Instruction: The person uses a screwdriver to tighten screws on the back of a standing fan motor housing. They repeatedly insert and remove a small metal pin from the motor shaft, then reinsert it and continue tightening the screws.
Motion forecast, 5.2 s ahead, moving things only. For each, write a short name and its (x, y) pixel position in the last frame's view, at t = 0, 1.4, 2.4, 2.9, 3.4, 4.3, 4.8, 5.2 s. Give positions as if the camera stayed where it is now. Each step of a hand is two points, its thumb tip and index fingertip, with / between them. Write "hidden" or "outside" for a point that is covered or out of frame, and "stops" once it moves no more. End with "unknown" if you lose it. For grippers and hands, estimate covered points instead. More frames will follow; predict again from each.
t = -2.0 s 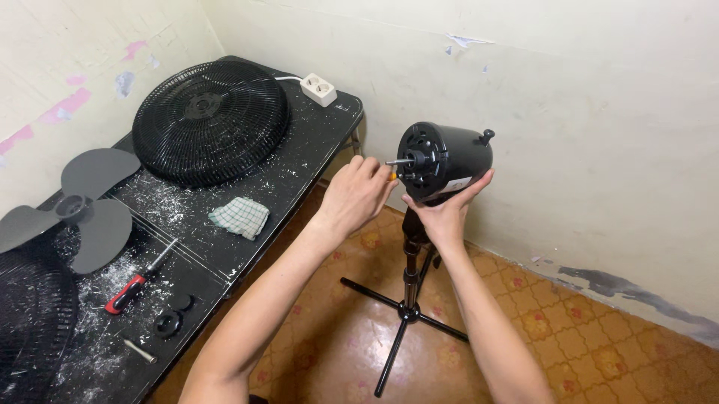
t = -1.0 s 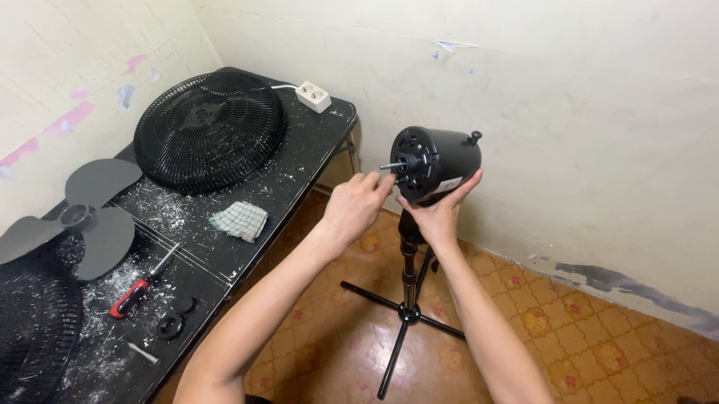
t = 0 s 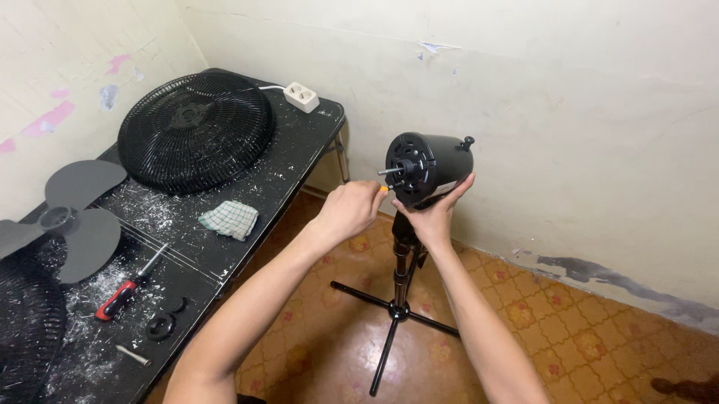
black standing fan (motor on stand): (428, 168) (439, 177) (432, 175) (430, 177) (437, 178) stops
small orange and red screwdriver: (383, 190) (398, 196) (395, 192) (394, 197) (387, 194) (397, 199) stops
left hand: (385, 193)/(375, 196) (399, 203)/(392, 194) (395, 193)/(387, 194) (394, 206)/(391, 196) (397, 196)/(389, 197) (392, 197)/(390, 213) (388, 213)/(385, 203) (395, 199)/(386, 210)
right hand: (397, 201)/(478, 178) (409, 205)/(491, 185) (401, 206)/(486, 185) (400, 207)/(483, 184) (407, 209)/(490, 187) stops

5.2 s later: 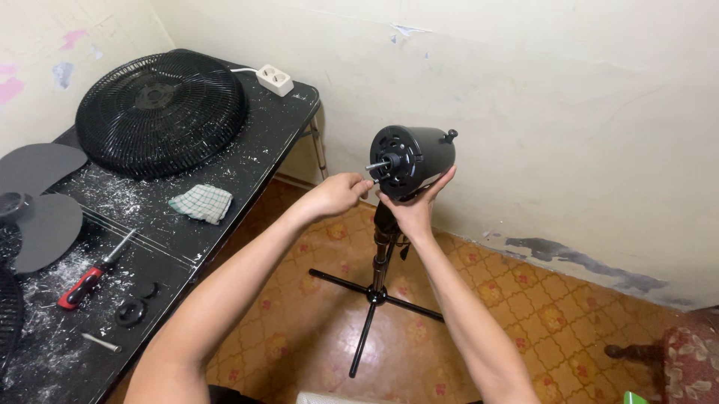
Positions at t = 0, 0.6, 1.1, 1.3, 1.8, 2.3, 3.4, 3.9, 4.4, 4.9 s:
left hand: (370, 180)/(362, 191) (368, 179)/(360, 193) (362, 194)/(360, 184) (366, 192)/(359, 189) (373, 181)/(371, 195) (375, 188)/(363, 192) (371, 182)/(369, 192) (375, 192)/(363, 192) (371, 188)/(373, 202) (372, 191)/(364, 194)

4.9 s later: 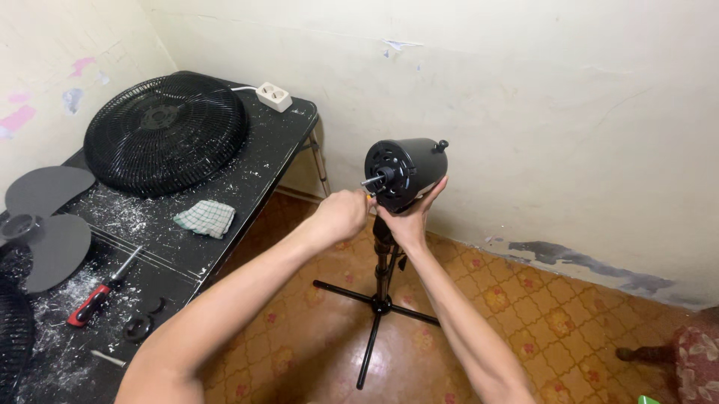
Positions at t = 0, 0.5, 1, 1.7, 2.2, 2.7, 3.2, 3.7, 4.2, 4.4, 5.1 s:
black standing fan (motor on stand): (406, 174) (410, 173) (410, 161) (434, 169) (420, 170) (405, 173) stops
small orange and red screwdriver: (370, 195) (373, 197) (329, 181) (385, 172) (384, 193) (364, 194) (332, 204) (330, 224) (239, 221) (177, 240) (178, 255)
left hand: (369, 201)/(361, 204) (379, 199)/(360, 202) (354, 199)/(333, 188) (417, 192)/(398, 168) (415, 214)/(403, 183) (392, 213)/(379, 186) (328, 191)/(340, 185) (321, 219)/(325, 208) (246, 217)/(230, 195) (182, 233)/(166, 219) (178, 242)/(168, 242)
right hand: (376, 201)/(452, 181) (384, 205)/(452, 187) (398, 204)/(455, 159) (434, 201)/(438, 174) (419, 207)/(416, 187) (410, 211)/(441, 160) (419, 219)/(412, 215) (341, 239)/(345, 226) (301, 247)/(298, 233) (302, 251)/(298, 237) (300, 260)/(294, 249)

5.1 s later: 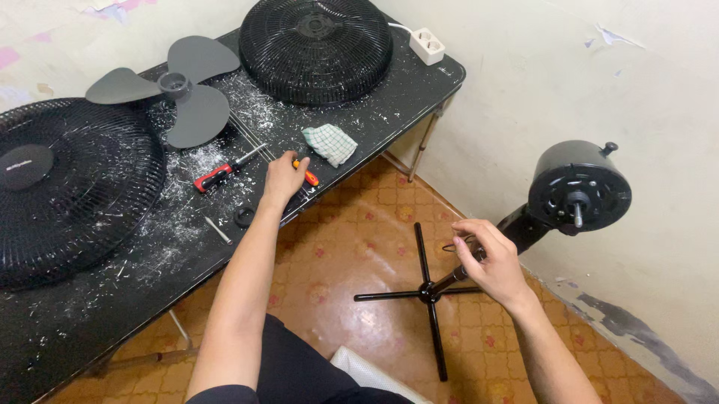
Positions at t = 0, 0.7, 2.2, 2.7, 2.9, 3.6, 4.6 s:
small silver screw: hidden hidden (540, 235) (520, 241) (513, 224) (519, 219) (517, 251)
left hand: (307, 159)/(295, 154) (250, 182)/(246, 176) (524, 229)/(528, 234) (483, 181)/(552, 180) (475, 168)/(548, 156) (479, 163)/(562, 155) (501, 190)/(568, 194)
right hand: (457, 240)/(457, 227) (431, 245)/(428, 231) (544, 244)/(555, 235) (527, 256)/(533, 236) (536, 259)/(546, 236) (581, 291)/(530, 237) (519, 256)/(526, 251)

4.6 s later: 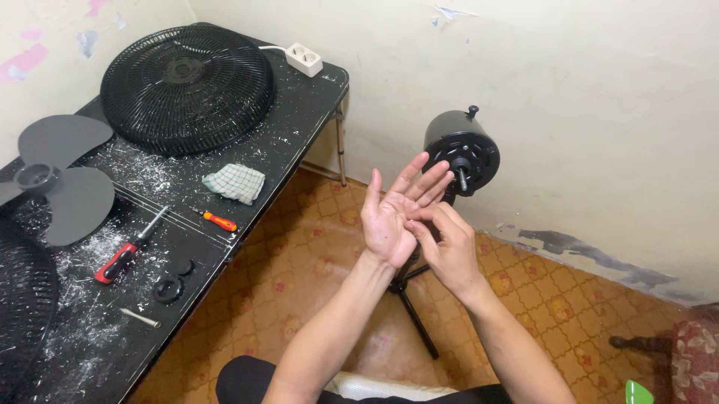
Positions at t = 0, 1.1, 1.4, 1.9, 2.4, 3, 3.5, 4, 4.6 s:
small silver screw: (407, 219) (486, 171) (480, 166) (480, 162) (479, 161) hidden hidden hidden hidden
left hand: (373, 171)/(426, 155) (478, 170)/(452, 121) (477, 169)/(455, 115) (477, 167)/(454, 117) (475, 168)/(453, 118) (466, 171)/(450, 121) (471, 177)/(480, 130) (460, 176)/(476, 122) (222, 219)/(239, 200)
right hand: (409, 222)/(413, 215) (493, 175)/(495, 170) (486, 167)/(488, 162) (484, 165)/(488, 162) (482, 164)/(490, 156) (479, 168)/(491, 130) (479, 167)/(490, 131) (485, 160)/(499, 129) (477, 155)/(490, 123)

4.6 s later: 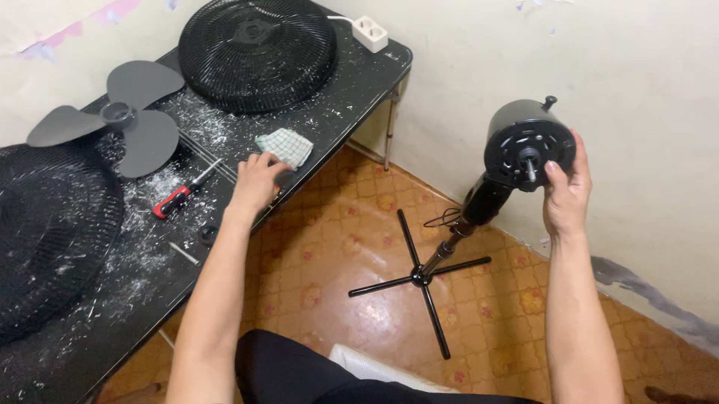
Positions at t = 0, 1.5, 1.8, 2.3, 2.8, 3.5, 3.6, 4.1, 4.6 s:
black standing fan (motor on stand): (528, 148) (530, 154) (534, 150) (533, 152) (542, 152) (547, 153) (547, 153) (544, 150) (547, 158)
small orange and red screwdriver: hidden (481, 210) (516, 212) (521, 210) (526, 209) (629, 212) (628, 212) (617, 209) (607, 201)
left hand: (271, 184)/(290, 168) (479, 216)/(497, 217) (508, 187)/(536, 182) (506, 182)/(530, 185) (508, 181)/(535, 185) (492, 172)/(530, 186) (492, 173)/(530, 186) (504, 186)/(519, 195) (558, 145)/(580, 118)
right hand: (548, 164)/(570, 132) (550, 175)/(576, 141) (554, 176)/(578, 140) (558, 178)/(577, 142) (515, 229)/(522, 206) (625, 227)/(636, 215) (622, 224)/(633, 214) (594, 221)/(610, 210) (565, 225)/(585, 199)

